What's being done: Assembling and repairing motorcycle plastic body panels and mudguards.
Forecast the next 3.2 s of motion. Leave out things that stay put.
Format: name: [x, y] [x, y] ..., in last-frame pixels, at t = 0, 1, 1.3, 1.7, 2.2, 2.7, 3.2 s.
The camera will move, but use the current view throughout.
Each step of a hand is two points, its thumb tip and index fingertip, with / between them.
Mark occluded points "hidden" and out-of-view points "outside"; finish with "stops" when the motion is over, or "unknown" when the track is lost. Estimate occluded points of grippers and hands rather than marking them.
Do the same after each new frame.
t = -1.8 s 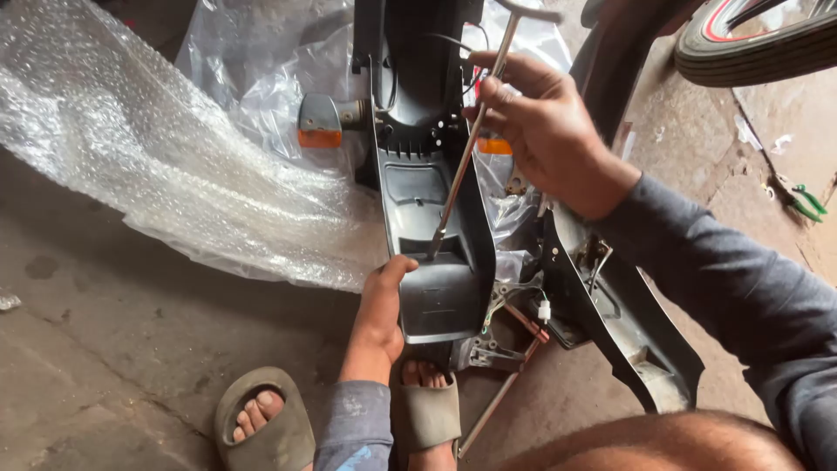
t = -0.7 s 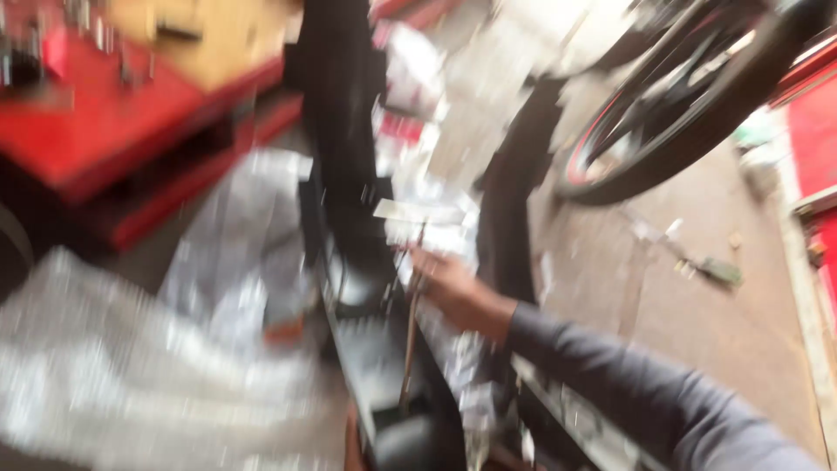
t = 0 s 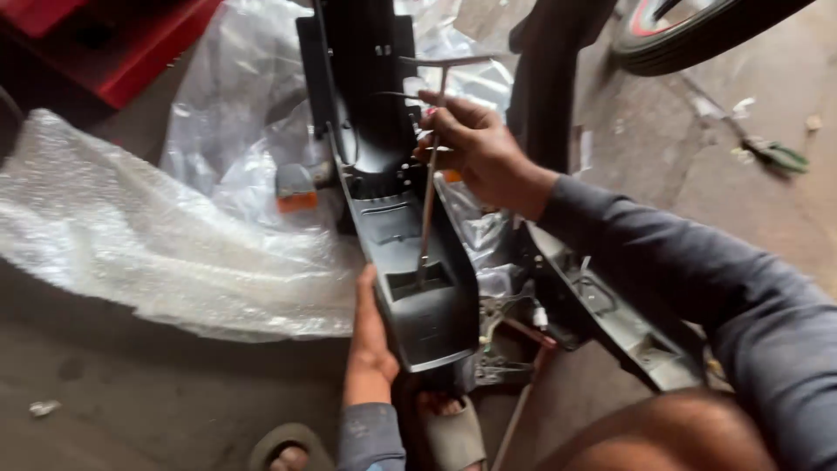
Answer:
black plastic rear mudguard with orange indicators: [383, 183] [380, 218] [380, 218] [380, 218] [358, 235] [346, 245] [335, 244]
metal T-handle socket wrench: [433, 164] [475, 171] [521, 158] [494, 228] [475, 229] [456, 221] [456, 221]
left hand: [366, 271]/[396, 268] [418, 315]/[395, 303] [413, 290]/[402, 295] [313, 297]/[302, 301] [413, 345]/[416, 324] [406, 341]/[404, 326] [374, 293]/[354, 291]
right hand: [435, 111]/[414, 102] [500, 107]/[487, 100] [543, 115]/[535, 112] [492, 194]/[488, 190] [474, 233]/[475, 219] [458, 326]/[424, 322] [402, 278]/[383, 271]

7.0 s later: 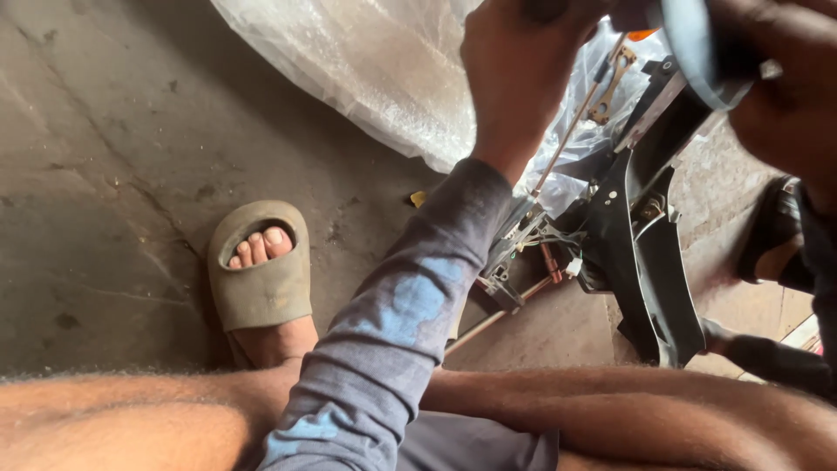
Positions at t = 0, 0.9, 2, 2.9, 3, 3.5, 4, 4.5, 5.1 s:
black plastic rear mudguard with orange indicators: [693, 33] outside outside outside outside outside outside outside outside
left hand: outside [537, 26]/[520, 71] [511, 65]/[487, 97] [474, 78]/[476, 90] [476, 77]/[480, 91] [477, 83]/[485, 96] [480, 84]/[484, 96] [473, 84]/[478, 94] [472, 81]/[478, 89]
right hand: [721, 59]/[694, 5] [548, 186]/[556, 123] [478, 170]/[457, 162] [641, 44]/[624, 25] [589, 67]/[569, 49] [528, 99]/[520, 85] [511, 100]/[510, 94] [504, 93]/[503, 102] [513, 89]/[519, 92]

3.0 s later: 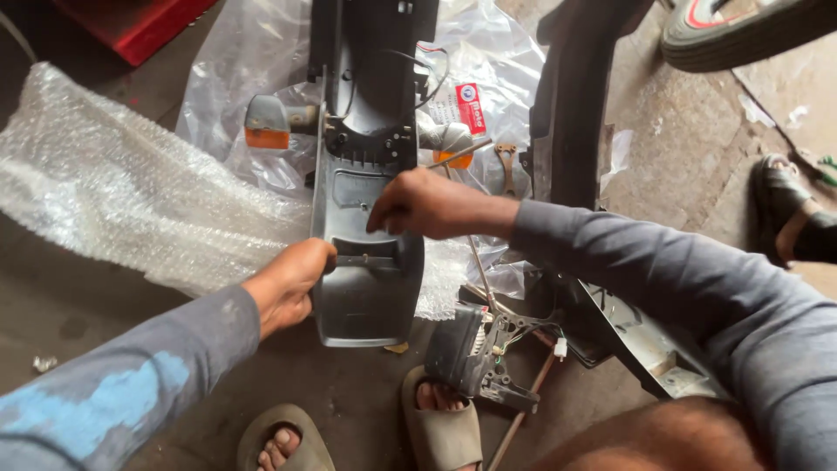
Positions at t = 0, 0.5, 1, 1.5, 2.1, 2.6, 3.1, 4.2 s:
right hand: [388, 222]/[367, 219] [371, 256]/[360, 251] [364, 260]/[365, 253] [355, 260]/[367, 258] [354, 258]/[371, 247] [354, 264]/[371, 251] [362, 261]/[369, 254] [366, 261]/[370, 255]

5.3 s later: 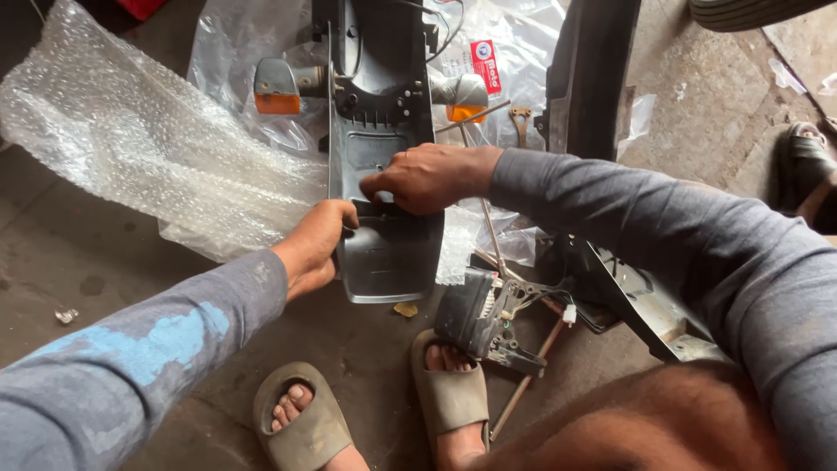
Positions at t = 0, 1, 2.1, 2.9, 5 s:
black plastic rear mudguard with orange indicators: [381, 111] [385, 126] [342, 101] [333, 111] [336, 120]
metal T-handle socket wrench: hidden [523, 223] [304, 91] [301, 95] hidden
left hand: [359, 218]/[366, 221] [352, 200]/[359, 202] [342, 234]/[351, 230] [335, 242]/[342, 237] [335, 245]/[338, 235]
right hand: [402, 200]/[385, 205] [466, 150]/[466, 136] outside outside unknown

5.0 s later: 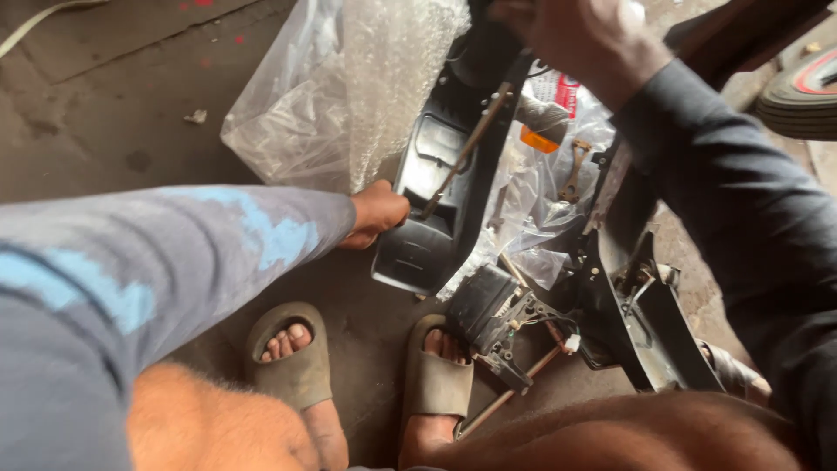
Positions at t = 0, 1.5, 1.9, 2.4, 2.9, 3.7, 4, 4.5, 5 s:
black plastic rear mudguard with orange indicators: [460, 105] [464, 119] [462, 113] [473, 139] [489, 140] [501, 144] [495, 141] [502, 157] [511, 164]
metal T-handle socket wrench: hidden [502, 139] [505, 144] [492, 148] [522, 184] [506, 175] [515, 174] [511, 182] [523, 175]
left hand: [401, 214]/[402, 205] [394, 217]/[397, 216] [380, 214]/[383, 210] [382, 216]/[390, 198] [399, 230]/[384, 237] [385, 228]/[374, 221] [377, 228]/[370, 224] [382, 230]/[371, 225] [398, 230]/[377, 224]

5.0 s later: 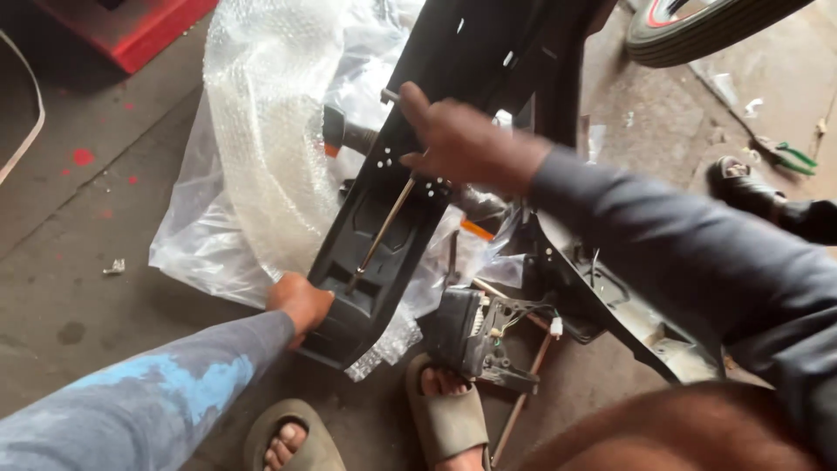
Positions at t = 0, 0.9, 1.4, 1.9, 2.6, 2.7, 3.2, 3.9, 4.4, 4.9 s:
black plastic rear mudguard with orange indicators: [405, 183] [398, 182] [395, 182] [388, 184] [379, 190] [383, 188] [381, 175] [354, 172] [344, 161] [347, 141]
metal T-handle socket wrench: [398, 204] [418, 218] [411, 225] [400, 225] [346, 213] [345, 212] [350, 186] [525, 153] [466, 212] [441, 229]
left hand: [328, 293]/[308, 295] [333, 299]/[310, 297] [331, 300]/[307, 299] [323, 299]/[299, 301] [301, 307]/[283, 302] [301, 307]/[283, 301] [311, 305]/[288, 300] [252, 263]/[257, 288] [244, 226]/[257, 252] [247, 234]/[255, 265]
right hand: [405, 153]/[419, 98] [481, 167]/[457, 175] [482, 163]/[452, 179] [457, 175]/[435, 190] [354, 156]/[354, 118] [352, 150]/[349, 112] [353, 116]/[365, 103] [622, 80]/[621, 114] [525, 188]/[517, 200] [482, 240]/[497, 243]

